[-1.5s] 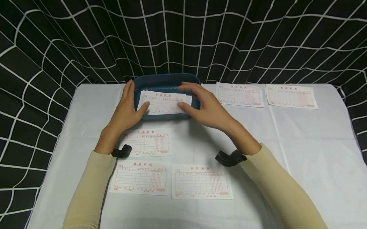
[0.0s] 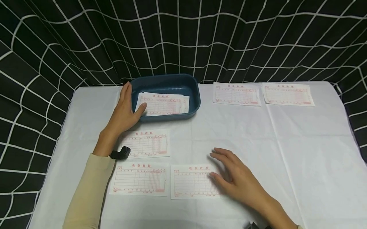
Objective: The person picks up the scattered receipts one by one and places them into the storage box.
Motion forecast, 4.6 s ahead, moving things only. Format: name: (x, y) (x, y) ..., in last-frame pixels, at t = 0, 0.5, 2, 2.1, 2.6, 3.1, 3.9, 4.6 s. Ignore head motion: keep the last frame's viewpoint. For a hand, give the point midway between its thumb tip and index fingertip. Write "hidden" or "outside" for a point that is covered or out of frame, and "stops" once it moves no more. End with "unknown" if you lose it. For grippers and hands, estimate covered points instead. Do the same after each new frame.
white receipt with red print: (200, 182) (200, 182) (198, 184) (198, 181) (201, 176) (207, 151) (192, 106) (166, 98)
right hand: (216, 159) (221, 168) (224, 174) (224, 175) (228, 169) (233, 151) (220, 110) (196, 96)

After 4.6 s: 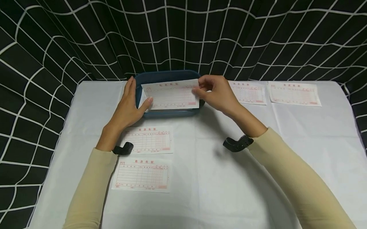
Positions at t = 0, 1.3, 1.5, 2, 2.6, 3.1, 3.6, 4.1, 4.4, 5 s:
white receipt with red print: (170, 95) (165, 103) stops
right hand: (201, 93) (182, 91) (180, 100) (172, 122) (171, 136) (172, 136) (172, 136) (170, 136) (171, 138) (176, 139)

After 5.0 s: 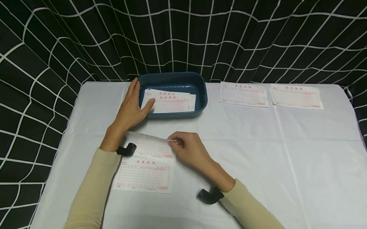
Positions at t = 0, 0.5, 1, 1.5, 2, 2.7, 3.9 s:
white receipt with red print: (150, 146) (161, 145) (171, 140) (174, 133) (183, 106) (184, 91) (174, 102)
right hand: (177, 140) (190, 138) (199, 132) (203, 126) (213, 104) (212, 90) (206, 86)

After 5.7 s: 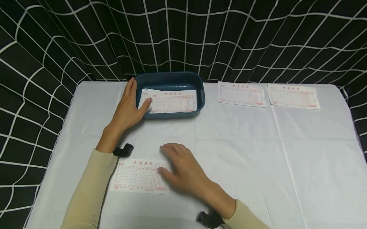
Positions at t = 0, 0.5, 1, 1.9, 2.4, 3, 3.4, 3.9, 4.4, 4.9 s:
white receipt with red print: (140, 176) (140, 176) (140, 176) (138, 181) (144, 181) (163, 170) (174, 160) (183, 134) (184, 111) (186, 95)
right hand: (170, 154) (167, 165) (167, 167) (167, 172) (174, 169) (191, 162) (202, 151) (213, 132) (215, 112) (214, 97)

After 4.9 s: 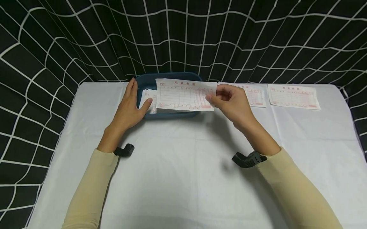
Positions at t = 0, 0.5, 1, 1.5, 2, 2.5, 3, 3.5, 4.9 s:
white receipt with red print: (186, 95) (179, 91) (173, 94) (160, 96) (172, 100) stops
right hand: (214, 98) (205, 92) (197, 91) (184, 92) (193, 82) (214, 88) (235, 92) (244, 92) (249, 95)

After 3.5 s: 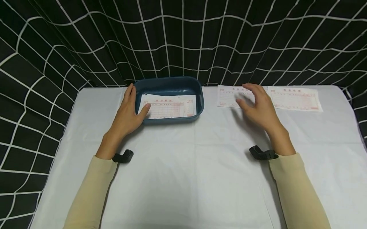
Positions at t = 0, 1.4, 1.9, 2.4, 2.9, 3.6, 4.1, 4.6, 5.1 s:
white receipt with red print: (238, 97) (238, 97) (238, 97) (241, 99) (240, 98) (239, 99) (239, 90) (215, 94) (180, 98)
right hand: (243, 95) (249, 97) (249, 97) (252, 97) (255, 96) (256, 96) (259, 90) (235, 92) (207, 94)

